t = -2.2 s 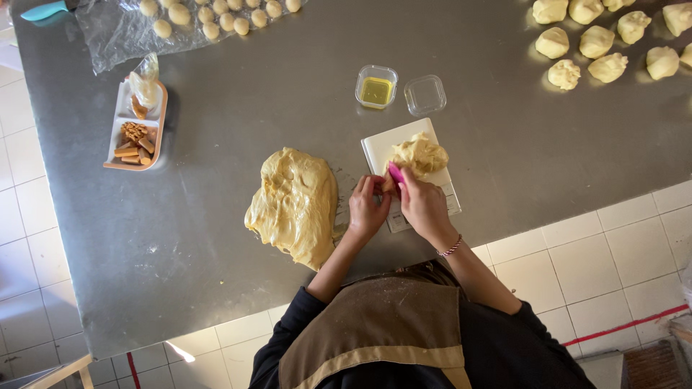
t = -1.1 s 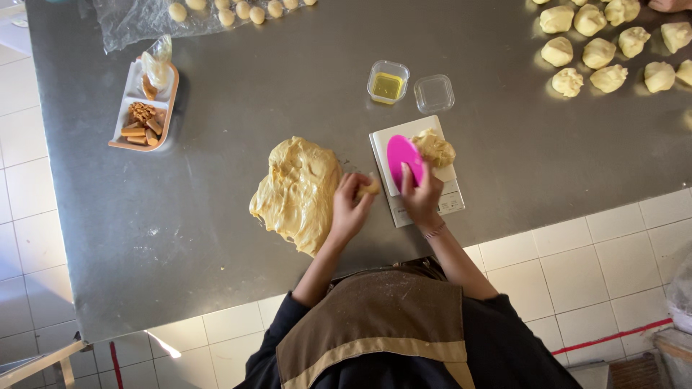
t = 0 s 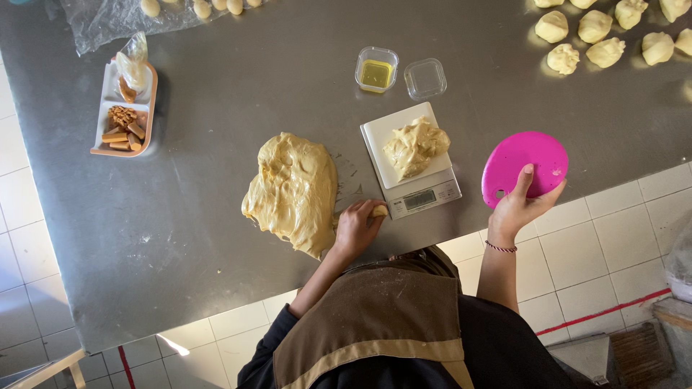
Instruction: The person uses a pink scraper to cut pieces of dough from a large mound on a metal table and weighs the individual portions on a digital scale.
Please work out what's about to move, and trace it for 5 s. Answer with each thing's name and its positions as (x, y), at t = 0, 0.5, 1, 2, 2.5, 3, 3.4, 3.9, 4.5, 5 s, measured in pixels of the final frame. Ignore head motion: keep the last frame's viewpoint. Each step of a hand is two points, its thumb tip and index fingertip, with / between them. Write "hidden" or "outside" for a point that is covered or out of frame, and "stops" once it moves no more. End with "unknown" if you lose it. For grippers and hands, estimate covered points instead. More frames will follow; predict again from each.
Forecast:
pink dough scraper: (524, 170) (518, 170) (405, 141) (403, 156) (419, 158) (507, 159) (519, 163) (516, 163) (477, 166) (394, 152)
left hand: (381, 214)/(382, 201) (386, 230)/(379, 199) (387, 157)/(385, 146) (380, 194)/(370, 171) (368, 200)/(369, 196) (391, 212)/(385, 199) (389, 211)/(382, 206) (396, 217)/(386, 215) (396, 167)/(390, 155) (388, 171)/(383, 164)
right hand: (532, 166)/(549, 163) (523, 166)/(540, 161) (409, 143)/(415, 137) (407, 158)/(413, 153) (419, 154)/(430, 141) (512, 153)/(532, 146) (525, 157)/(544, 152) (523, 156)/(541, 151) (479, 160)/(499, 149) (397, 160)/(401, 156)

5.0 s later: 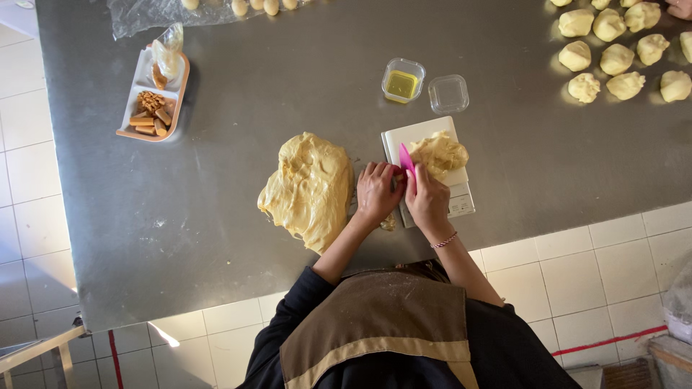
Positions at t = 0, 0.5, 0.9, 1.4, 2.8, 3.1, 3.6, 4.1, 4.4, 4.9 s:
pink dough scraper: (408, 163) (493, 165) (514, 184) (526, 180) (464, 163) (429, 173) (432, 167) stops
lumpy dough portion: (438, 155) (434, 161) (434, 161) (434, 161) (364, 146) (286, 200) (209, 259) (208, 272) (216, 265) (219, 259)
small dough scrap: (388, 224) (390, 224) (383, 227) (375, 230) stops
left hand: (399, 181)/(395, 174) (382, 212)/(385, 210) (393, 225)/(397, 214) (406, 195)/(389, 169) (349, 144)/(373, 123) (245, 225)/(280, 164) (177, 302)/(187, 236) (175, 316)/(186, 250) (186, 300)/(195, 242) (183, 292)/(181, 217)
right hand: (410, 171)/(414, 167) (492, 163)/(506, 156) (515, 180)/(530, 179) (528, 176)/(540, 177) (475, 150)/(482, 134) (411, 138)/(437, 110) (337, 105)/(345, 90) (236, 139)/(222, 111) (291, 83)/(302, 49) (228, 165)/(204, 139)

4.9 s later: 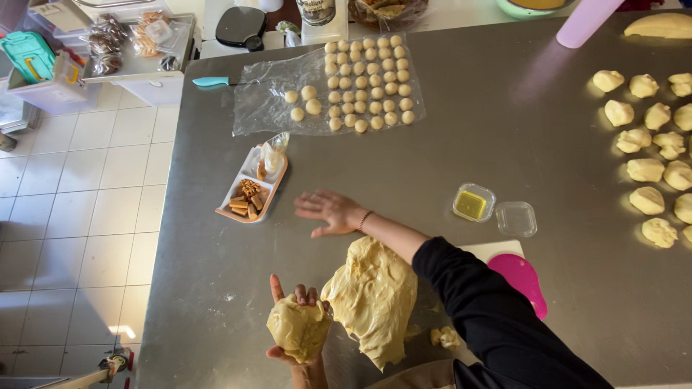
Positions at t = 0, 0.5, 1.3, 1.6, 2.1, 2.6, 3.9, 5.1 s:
lumpy dough portion: (298, 326) (319, 236) (340, 181) stops
small clear oil container: (472, 203) (472, 203) (480, 201) (512, 191) (594, 233) (585, 245) stops
clear plastic lid: (516, 218) (516, 218) (516, 218) (516, 218) (627, 267) (608, 272) stops
left hand: (269, 355)/(275, 277) (325, 237)/(310, 207) (368, 197)/(341, 170) (345, 233)/(318, 210) (317, 270)/(289, 251) (311, 280)/(280, 261) (295, 320)/(263, 298) (272, 363)/(241, 339)
right hand: (313, 235)/(298, 210) (424, 170)/(453, 155) (450, 212)/(470, 195) (487, 200)/(501, 192) (562, 238)/(577, 226) (472, 204)/(478, 181) (381, 167)/(396, 172) (283, 385)/(277, 341)

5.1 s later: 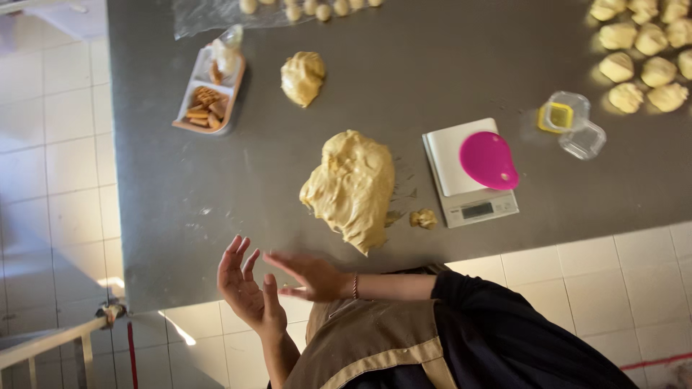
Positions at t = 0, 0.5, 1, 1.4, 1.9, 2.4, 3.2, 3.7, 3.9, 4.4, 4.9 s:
pink dough scraper: (489, 160) (489, 160) (466, 156) (468, 155) (469, 156) (472, 155) (473, 160) (521, 165) (517, 168) (500, 168) (391, 203)
left hand: (268, 269)/(229, 252) (340, 206)/(326, 180) (345, 202)/(336, 180) (343, 205)/(334, 184) (343, 204)/(334, 184) (347, 201)/(337, 180) (358, 203)/(351, 181) (426, 228)/(421, 202) (419, 227)/(418, 203) (413, 229)/(414, 221) (371, 232)/(334, 221)
right hand: (284, 292)/(270, 256) (367, 188)/(354, 164) (450, 169)/(492, 147) (462, 165)/(489, 153) (468, 170)/(479, 147) (471, 167)/(484, 142) (472, 166)/(476, 159) (519, 163)/(522, 163) (516, 167)/(519, 167) (500, 164)/(505, 162) (399, 203)/(397, 202)

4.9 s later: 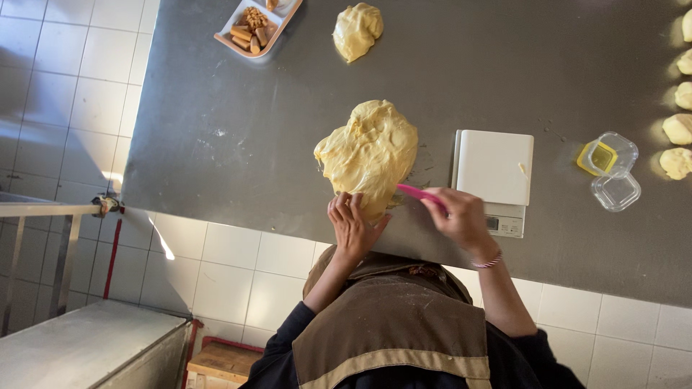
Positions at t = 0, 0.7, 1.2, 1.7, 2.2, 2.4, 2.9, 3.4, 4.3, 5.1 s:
pink dough scraper: (422, 196) (395, 188) (430, 194) (432, 198) (389, 215) (377, 211) (370, 186) (380, 192) (361, 189) (373, 193)
smooth dough portion: hidden (369, 201) (367, 208) (368, 209) (368, 206) (354, 200) (357, 204) (358, 200) (346, 198) (355, 217)
left hand: (388, 217)/(358, 193) (386, 223)/(357, 193) (376, 220)/(355, 190) (373, 220)/(354, 196) (378, 234)/(354, 196) (375, 214)/(342, 187) (365, 209)/(344, 191) (373, 211)/(342, 185) (356, 198)/(327, 179) (366, 219)/(346, 200)
right hand: (428, 199)/(426, 197) (396, 189)/(392, 180) (429, 196)/(429, 195) (432, 192)/(433, 178) (390, 209)/(392, 201) (375, 215)/(378, 207) (379, 188)/(367, 177) (379, 199)/(381, 191) (361, 191)/(363, 185) (370, 198)/(363, 192)

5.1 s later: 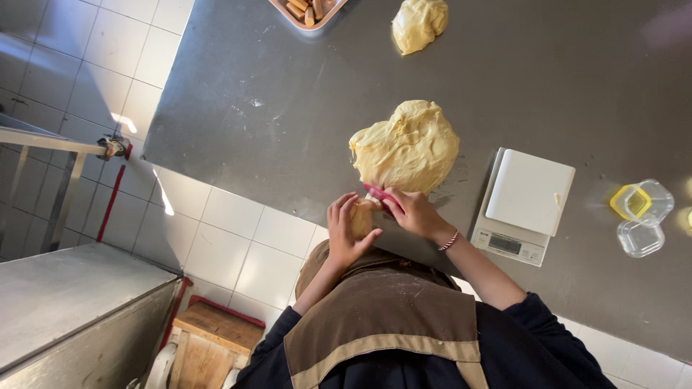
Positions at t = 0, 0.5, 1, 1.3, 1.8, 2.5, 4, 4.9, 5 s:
pink dough scraper: (383, 197) (460, 207) (385, 225) (378, 208) (611, 281) (611, 279) (578, 255) (363, 142) (362, 152)
smooth dough portion: (361, 217) (364, 229) (356, 217) (331, 198) (546, 169) (538, 185) stops
small strip of dough: hidden hidden hidden hidden hidden hidden (357, 153) (342, 164) (342, 163)
left hand: (373, 223)/(356, 200) (369, 232)/(365, 219) (352, 213)/(350, 204) (311, 180)/(332, 170) (552, 182)/(546, 161) (351, 143)/(336, 121) (363, 153)/(356, 142) (336, 163)/(334, 155) (336, 163)/(334, 154)
right hand: (380, 201)/(374, 194) (459, 198)/(465, 194) (386, 223)/(385, 214) (383, 202)/(386, 184) (620, 276)/(642, 276) (622, 275)/(639, 277) (582, 245)/(601, 248) (361, 148)/(365, 144) (365, 158)/(367, 155)

